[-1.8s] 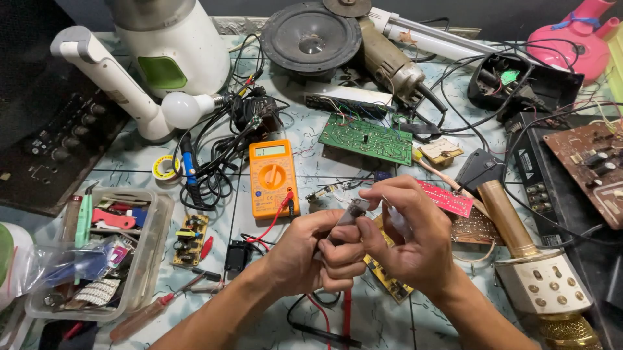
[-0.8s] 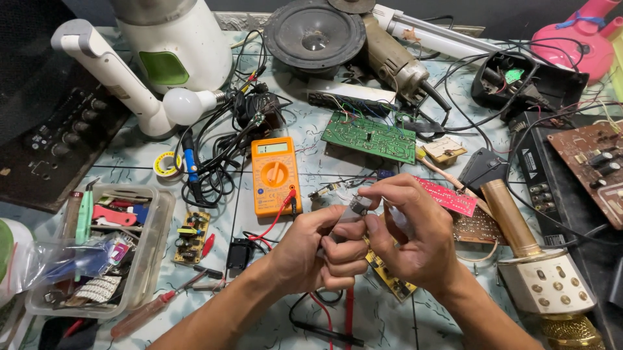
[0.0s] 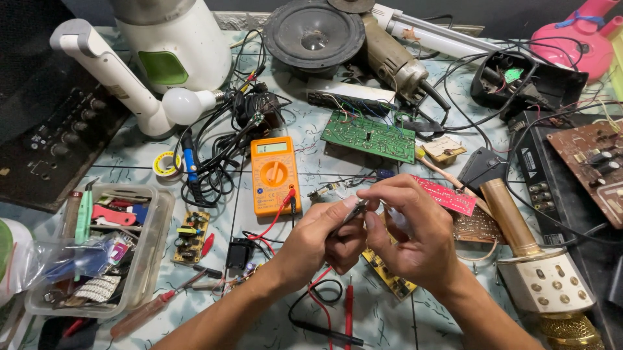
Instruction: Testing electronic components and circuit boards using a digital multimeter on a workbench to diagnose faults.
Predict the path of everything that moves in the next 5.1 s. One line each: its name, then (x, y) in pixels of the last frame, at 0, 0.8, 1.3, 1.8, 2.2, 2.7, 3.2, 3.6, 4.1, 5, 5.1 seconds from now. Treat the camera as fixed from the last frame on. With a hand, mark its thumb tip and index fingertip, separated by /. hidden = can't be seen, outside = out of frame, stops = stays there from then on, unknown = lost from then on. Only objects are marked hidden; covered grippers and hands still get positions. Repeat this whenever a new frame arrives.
grey metal heatsink plate with transistor: (349, 217) (357, 197) (337, 198) (345, 192) (328, 181) (326, 182) (330, 175) (338, 178) (341, 180) hidden hidden
small clear-handled screwdriver: (398, 219) (390, 207) (389, 184) (382, 192) (363, 197) (351, 195) (359, 197) (361, 210) (366, 211) (399, 229) (399, 231)
left hand: (355, 198)/(333, 237) (359, 205)/(361, 197) (334, 183)/(345, 185) (340, 190)/(354, 197) (321, 174)/(333, 187) (318, 169)/(329, 187) (318, 168)/(330, 184) (328, 176)/(336, 188) (333, 177)/(340, 188) (359, 188)/(361, 193) (359, 192)/(362, 196)
right hand: (370, 212)/(365, 193) (362, 205)/(367, 186) (382, 194)/(364, 182) (377, 189)/(362, 171) (368, 196)/(363, 179) (379, 187)/(405, 157) (147, 209)/(143, 210) (112, 224)/(126, 209) (110, 235)/(114, 212) (272, 241)/(268, 218) (259, 257)/(273, 217)

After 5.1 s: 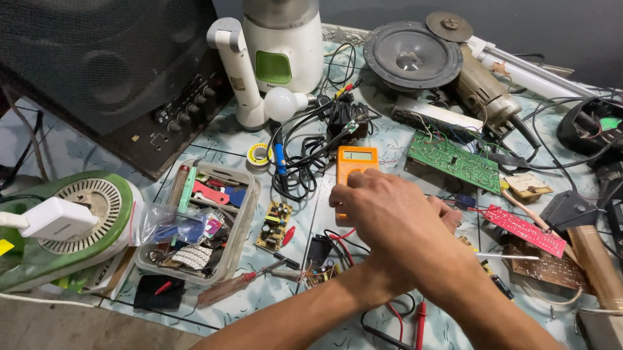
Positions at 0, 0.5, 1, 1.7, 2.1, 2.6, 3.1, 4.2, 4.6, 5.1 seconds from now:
grey metal heatsink plate with transistor: hidden hidden hidden hidden hidden (434, 198) hidden (437, 194) (411, 171) (416, 171)
small clear-handled screwdriver: (492, 256) (475, 255) (475, 254) (461, 235) (453, 223) (468, 200) (461, 194) (460, 191) (433, 168) (437, 171)
red alligator clip: (288, 236) (288, 236) (340, 224) (459, 197) (479, 209) (458, 207) (446, 209) hidden hidden hidden
left hand: (456, 211)/(448, 215) (456, 216)/(444, 216) (456, 215)/(444, 217) (437, 200)/(438, 203) (433, 198)/(429, 201) (431, 195)/(427, 196) (432, 198)/(425, 196) (431, 200)/(424, 196) (404, 176)/(401, 177) (408, 178)/(405, 182)
right hand: (348, 255)/(360, 220) (299, 241)/(297, 228) (297, 231)/(295, 233) (459, 214)/(476, 206) (476, 220)/(491, 217) (459, 221)/(467, 213) (446, 224)/(452, 208) (439, 225)/(441, 218) (408, 253)/(405, 239) (388, 259)/(397, 257)

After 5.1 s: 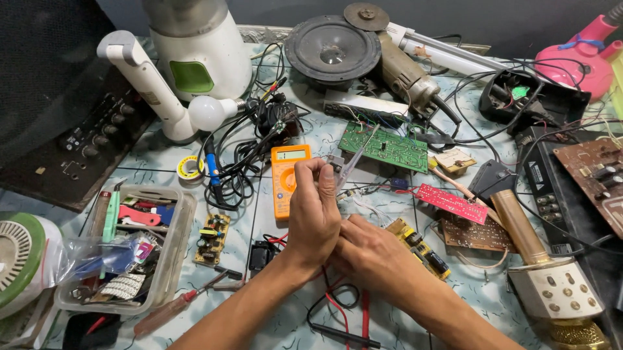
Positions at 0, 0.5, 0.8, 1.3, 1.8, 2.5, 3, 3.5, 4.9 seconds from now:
grey metal heatsink plate with transistor: (335, 163) (335, 163) (342, 170) (354, 182) (356, 181) (359, 184) (363, 187) stops
small clear-handled screwdriver: (354, 160) (355, 160) (359, 164) (376, 173) (381, 176) (386, 177) (389, 178) (390, 179) (394, 182)
red alligator clip: hidden (355, 208) (375, 190) (377, 191) (377, 194) (372, 197) (375, 200) (375, 201) (379, 204)
left hand: (326, 171)/(328, 175) (327, 171)/(329, 176) (332, 176)/(334, 175) (345, 187)/(345, 181) (349, 190)/(349, 186) (354, 193)/(353, 191) (356, 195)/(353, 190) (357, 197)/(353, 189) (359, 191)/(359, 192)
right hand: (329, 252)/(337, 249) (356, 222)/(358, 209) (379, 199)/(380, 184) (379, 198)/(382, 188) (375, 203)/(382, 200) (373, 205)/(380, 203) (374, 202)/(385, 213) (375, 203)/(387, 214) (391, 194)/(378, 192)

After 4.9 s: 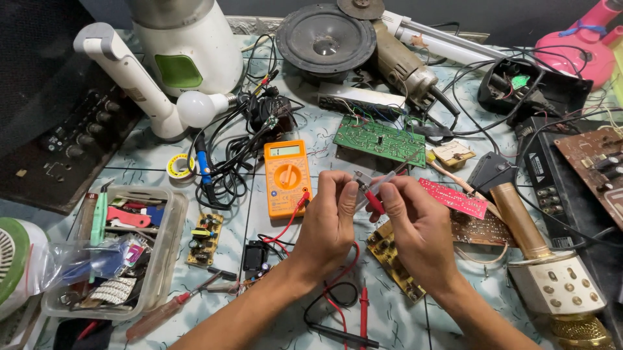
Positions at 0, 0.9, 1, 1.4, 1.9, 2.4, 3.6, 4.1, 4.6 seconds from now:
grey metal heatsink plate with transistor: (360, 185) (359, 210) (363, 215) (369, 201) (369, 193) (340, 175) stops
small clear-handled screwdriver: (388, 178) (396, 184) (403, 183) (415, 177) (408, 180) (370, 189) (365, 194) stops
red alligator clip: (374, 201) (353, 197) (354, 198) (359, 179) (353, 179) (322, 160) (322, 167) (323, 169) (329, 174)
left hand: (353, 188)/(353, 188) (370, 194)/(390, 183) (375, 195)/(395, 185) (360, 185)/(365, 178) (363, 184)/(362, 176) (331, 163)/(329, 158) (333, 169)/(329, 168) (332, 172)/(330, 168) (334, 178)/(336, 169)
right hand: (385, 190)/(373, 188) (381, 197)/(366, 186) (381, 196)/(372, 188) (391, 186)/(386, 184) (382, 193)/(382, 182) (373, 208)/(366, 182) (371, 207)/(351, 195) (371, 210)/(345, 198) (370, 209)/(348, 208)

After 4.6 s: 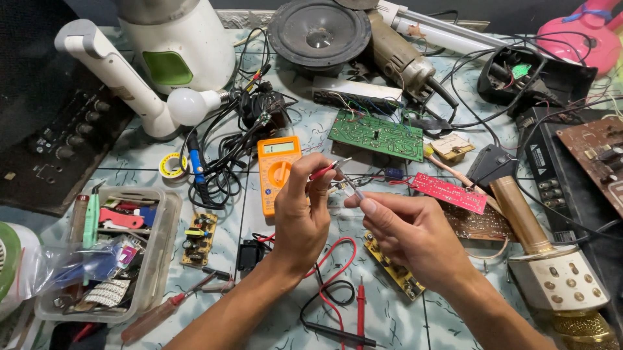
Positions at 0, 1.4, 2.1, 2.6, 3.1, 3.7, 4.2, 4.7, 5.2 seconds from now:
grey metal heatsink plate with transistor: (337, 169) (363, 181) (366, 196) (375, 202) (381, 200) (378, 207) (386, 204) (387, 204) (376, 203)
small clear-handled screwdriver: (356, 192) (389, 172) (408, 173) (405, 173) (403, 171) (401, 169) (406, 165) (406, 166) (415, 166)
red alligator clip: (322, 172) (345, 188) (355, 186) (360, 174) (361, 179) (363, 182) (367, 182) stops
left hand: (327, 175)/(329, 166) (347, 188)/(350, 186) (355, 187)/(364, 185) (359, 179)/(363, 160) (366, 184)/(371, 166) (365, 186)/(367, 176) (363, 187)/(369, 177) (365, 191)/(369, 187) (364, 191)/(369, 194)
right hand: (365, 207)/(343, 206) (387, 187)/(371, 182) (389, 178)/(384, 179) (390, 177)/(382, 172) (380, 179)/(373, 167) (389, 181)/(375, 175) (396, 174)/(384, 171) stops

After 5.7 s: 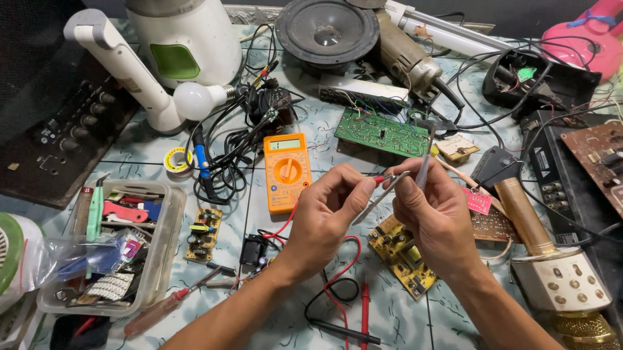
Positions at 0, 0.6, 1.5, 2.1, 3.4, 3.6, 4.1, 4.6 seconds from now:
grey metal heatsink plate with transistor: (378, 199) (388, 191) (409, 200) (413, 214) (410, 211) (410, 212) (411, 209) (412, 216)
small clear-handled screwdriver: (424, 168) (431, 170) (444, 180) (448, 192) (455, 203) (456, 206) (460, 208) (470, 214)
red alligator clip: (380, 180) (383, 183) (392, 199) (381, 217) (383, 210) (386, 210) (392, 207) (392, 214)
left hand: (372, 185)/(373, 197) (375, 185)/(373, 195) (390, 207)/(389, 208) (387, 223)/(382, 226) (387, 218)/(393, 209) (387, 218)/(394, 208) (387, 212)/(395, 204) (385, 212)/(393, 214)
right hand: (402, 180)/(395, 171) (404, 177)/(400, 170) (409, 189)/(411, 185) (407, 205)/(419, 204) (414, 198)/(412, 205) (414, 199)/(409, 207) (412, 196)/(411, 201) (405, 200)/(406, 208)

